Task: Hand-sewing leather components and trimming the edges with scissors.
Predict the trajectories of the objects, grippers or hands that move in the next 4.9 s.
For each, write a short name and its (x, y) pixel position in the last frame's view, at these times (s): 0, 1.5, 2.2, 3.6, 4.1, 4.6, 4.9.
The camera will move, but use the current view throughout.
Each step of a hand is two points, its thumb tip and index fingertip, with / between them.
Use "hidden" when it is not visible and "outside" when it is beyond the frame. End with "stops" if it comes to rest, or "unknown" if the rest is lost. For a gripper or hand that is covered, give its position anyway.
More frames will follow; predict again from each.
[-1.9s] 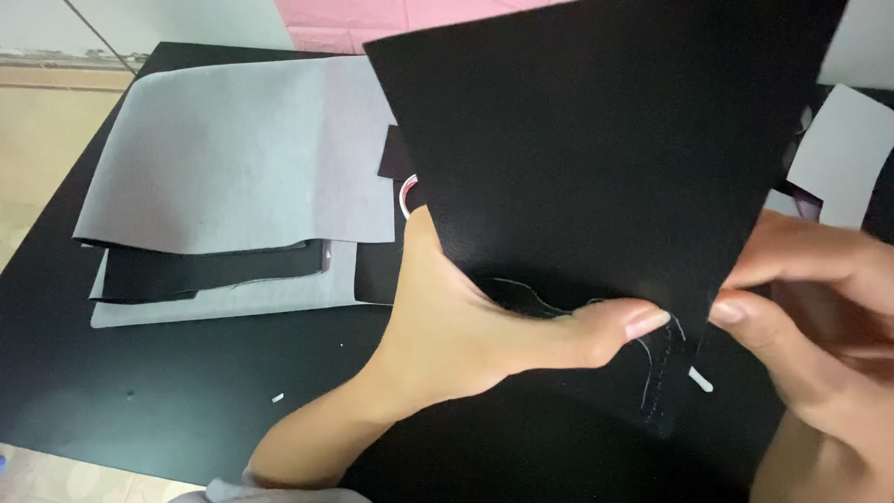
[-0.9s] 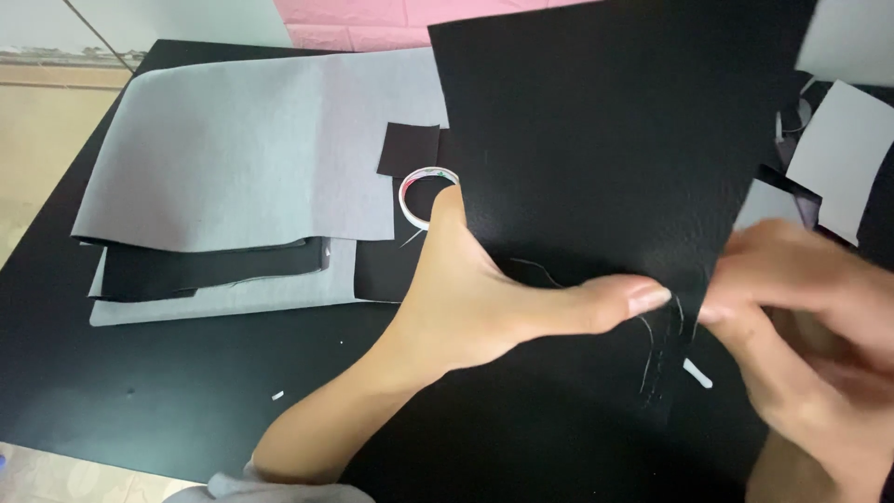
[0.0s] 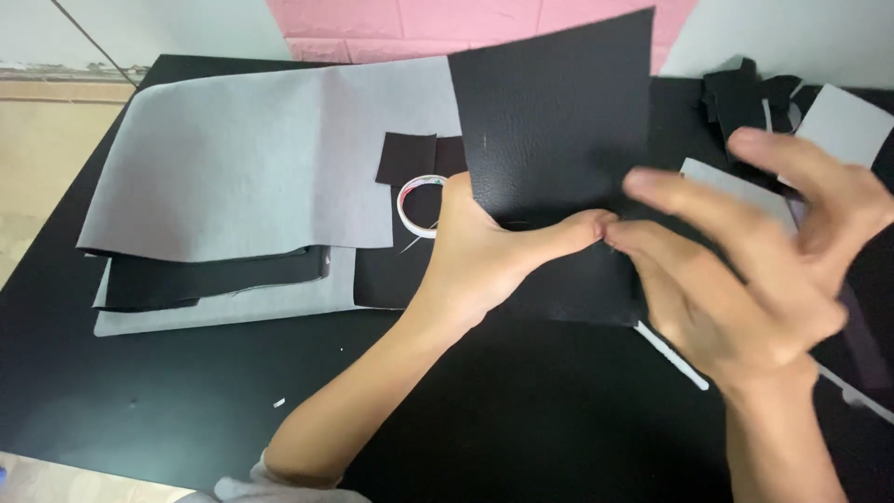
black leather panel with grey backing: (556, 175) (505, 150) (548, 172) (572, 212) (563, 191) (584, 249) (651, 346)
left hand: (607, 220)/(592, 186) (558, 187)/(494, 135) (609, 241)/(556, 254) (447, 228)/(616, 264) (601, 245)/(576, 205) (615, 270)/(602, 244) (596, 266)/(635, 266)

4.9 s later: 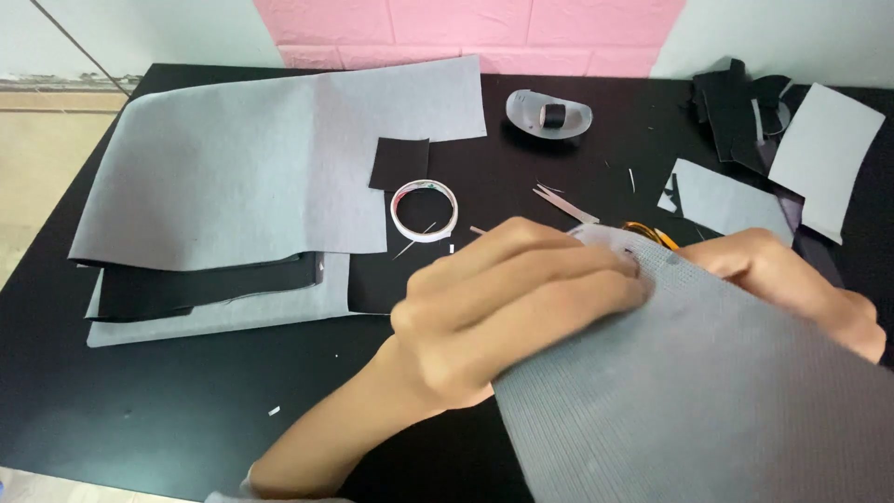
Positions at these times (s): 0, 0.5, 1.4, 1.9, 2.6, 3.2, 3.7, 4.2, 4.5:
black leather panel with grey backing: (657, 370) (666, 384) (622, 387) (634, 391) (626, 372) (629, 378) (645, 392) (605, 291) (596, 206)
left hand: (598, 288)/(638, 284) (630, 305)/(647, 305) (580, 322)/(594, 353) (599, 315)/(591, 351) (528, 326)/(525, 352) (555, 269)/(539, 331) (572, 274)/(538, 319) (608, 278)/(518, 246) (624, 257)/(573, 207)
right hand: (815, 250)/(802, 262) (484, 176)/(475, 170) (690, 303)/(649, 302) (695, 362)/(656, 299) (664, 350)/(653, 294) (645, 320)/(636, 280) (653, 293)/(630, 284) (689, 216)/(626, 213) (671, 216)/(652, 227)

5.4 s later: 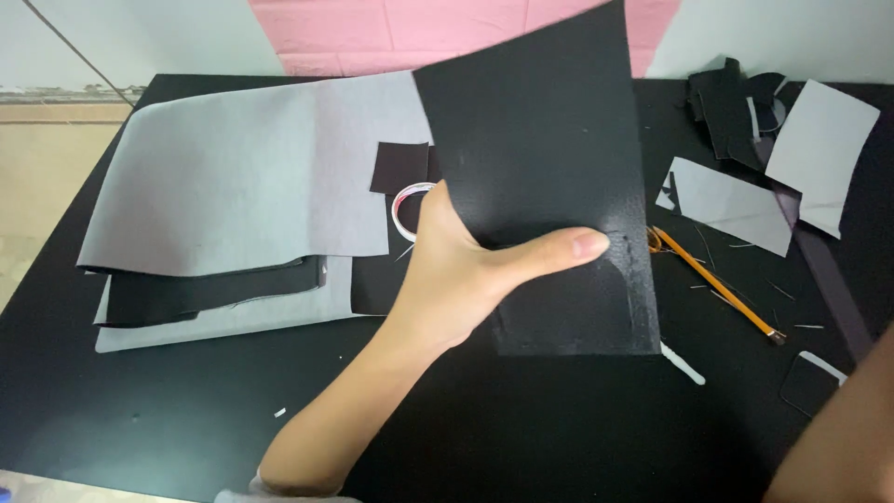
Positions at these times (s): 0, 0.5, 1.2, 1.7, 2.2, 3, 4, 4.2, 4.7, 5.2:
black leather panel with grey backing: (552, 189) (555, 197) (616, 239) (642, 277) (577, 188) (553, 390) (590, 368) (613, 378) (618, 406) (617, 390)
sewing needle with black thread: hidden hidden hidden hidden hidden hidden (633, 336) (670, 335) (672, 363) (667, 361)
left hand: (595, 246)/(571, 178) (602, 241)/(588, 184) (631, 259)/(628, 242) (658, 300)/(571, 334) (581, 203)/(556, 194) (547, 419)/(572, 343) (578, 326)/(575, 289) (609, 337)/(602, 271) (613, 364)/(603, 284) (608, 356)/(598, 291)

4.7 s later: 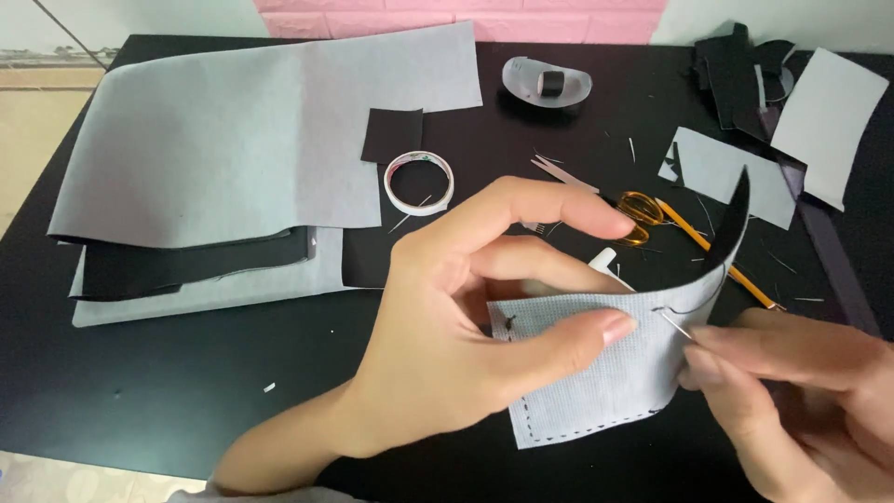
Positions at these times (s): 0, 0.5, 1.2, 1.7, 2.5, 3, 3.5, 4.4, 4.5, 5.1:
black leather panel with grey backing: (629, 363) (629, 346) (640, 346) (643, 347) (643, 343) (643, 341) (647, 352) (648, 358) stops
sewing needle with black thread: (677, 327) (673, 324) (689, 331) (687, 335) (690, 346) (688, 337) (694, 345) (701, 351) (703, 354) (706, 365)
left hand: (623, 319)/(614, 230) (618, 310)/(609, 238) (634, 331)/(641, 294) (633, 320)/(644, 299) (633, 323)/(647, 310) (629, 316)/(650, 301) (639, 319)/(659, 312) (646, 326)/(667, 310) stops
right hand: (699, 355)/(689, 335) (690, 348)/(687, 323) (702, 336)/(679, 339) (715, 344)/(691, 339) (717, 349)/(696, 348) (710, 336)/(701, 334) (714, 335)/(706, 334) (729, 345)/(710, 352) (731, 350)/(701, 376) (733, 375)/(726, 415)

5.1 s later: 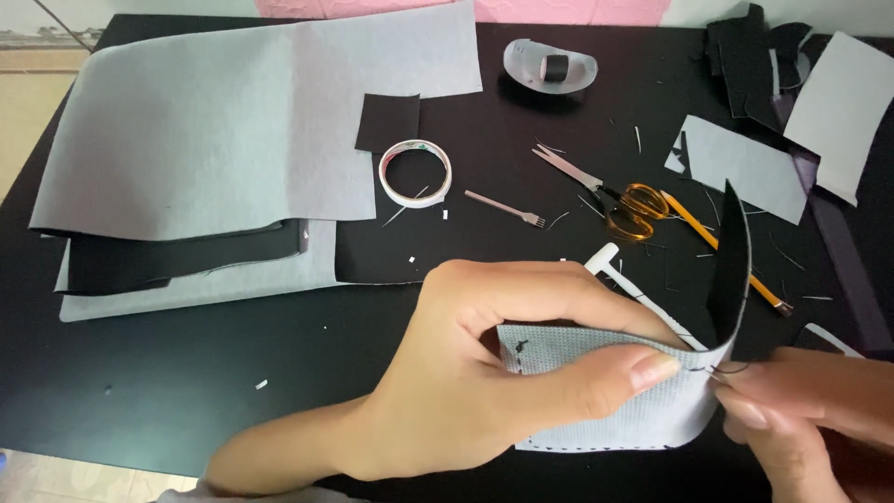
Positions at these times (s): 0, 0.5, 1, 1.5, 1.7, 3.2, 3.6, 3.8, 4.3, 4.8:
black leather panel with grey backing: (664, 398) (657, 398) (655, 408) (664, 379) (658, 379) (618, 372) (605, 366) (607, 363) (609, 362) (606, 323)
sewing needle with black thread: (712, 373) (708, 374) (713, 379) (695, 365) (693, 363) (652, 349) (650, 358) (649, 352) (648, 339) (641, 296)
left hand: (656, 362)/(680, 346) (649, 366)/(676, 349) (657, 376)/(678, 355) (659, 363)/(674, 356) (653, 358)/(669, 350) (644, 349)/(630, 316) (648, 365)/(635, 337) (654, 385)/(639, 364) (639, 361)/(622, 340) (629, 311)/(618, 290)
right hand: (741, 386)/(732, 425) (792, 399)/(773, 401) (717, 375)/(737, 410) (698, 370)/(705, 416) (691, 364)/(679, 428) (719, 360)/(692, 334) (709, 362)/(691, 344) (688, 364)/(660, 354) (692, 285)/(704, 251) (706, 321)/(727, 268)

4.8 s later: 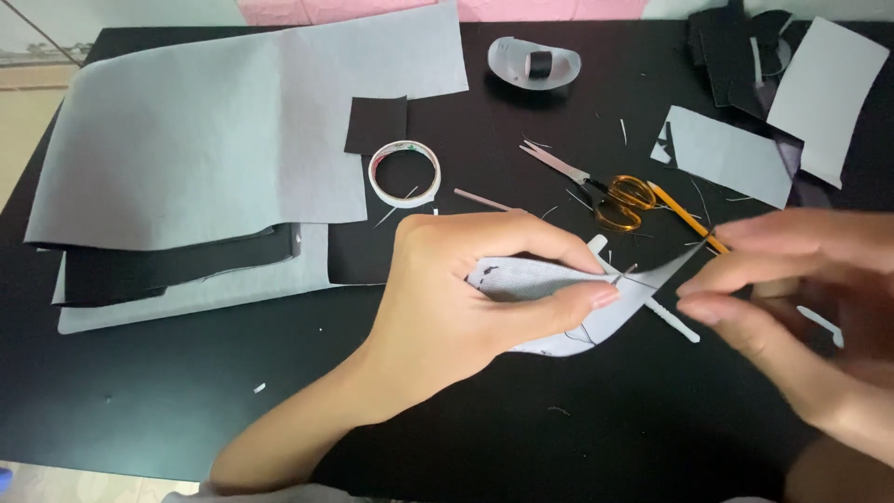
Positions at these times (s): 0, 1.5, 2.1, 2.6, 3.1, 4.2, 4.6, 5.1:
black leather panel with grey backing: (587, 307) (632, 252) (617, 251) (589, 244) (562, 265) (541, 216) (555, 224) (580, 266)
sewing needle with black thread: (619, 279) (603, 232) (595, 229) (572, 209) (564, 201) (524, 171) hidden hidden
left hand: (608, 294)/(596, 275) (594, 242)/(579, 228) (585, 240)/(544, 213) (562, 221)/(510, 186) (552, 216)/(500, 173) (522, 180)/(433, 141) (561, 218)/(492, 190) (603, 263)/(542, 222)
right hand: (690, 305)/(709, 252) (604, 289)/(609, 311) (646, 298)/(658, 254) (657, 252)/(658, 226) (634, 236)/(636, 257) (654, 299)/(644, 243) (763, 229)/(775, 178) (616, 254)/(624, 241)

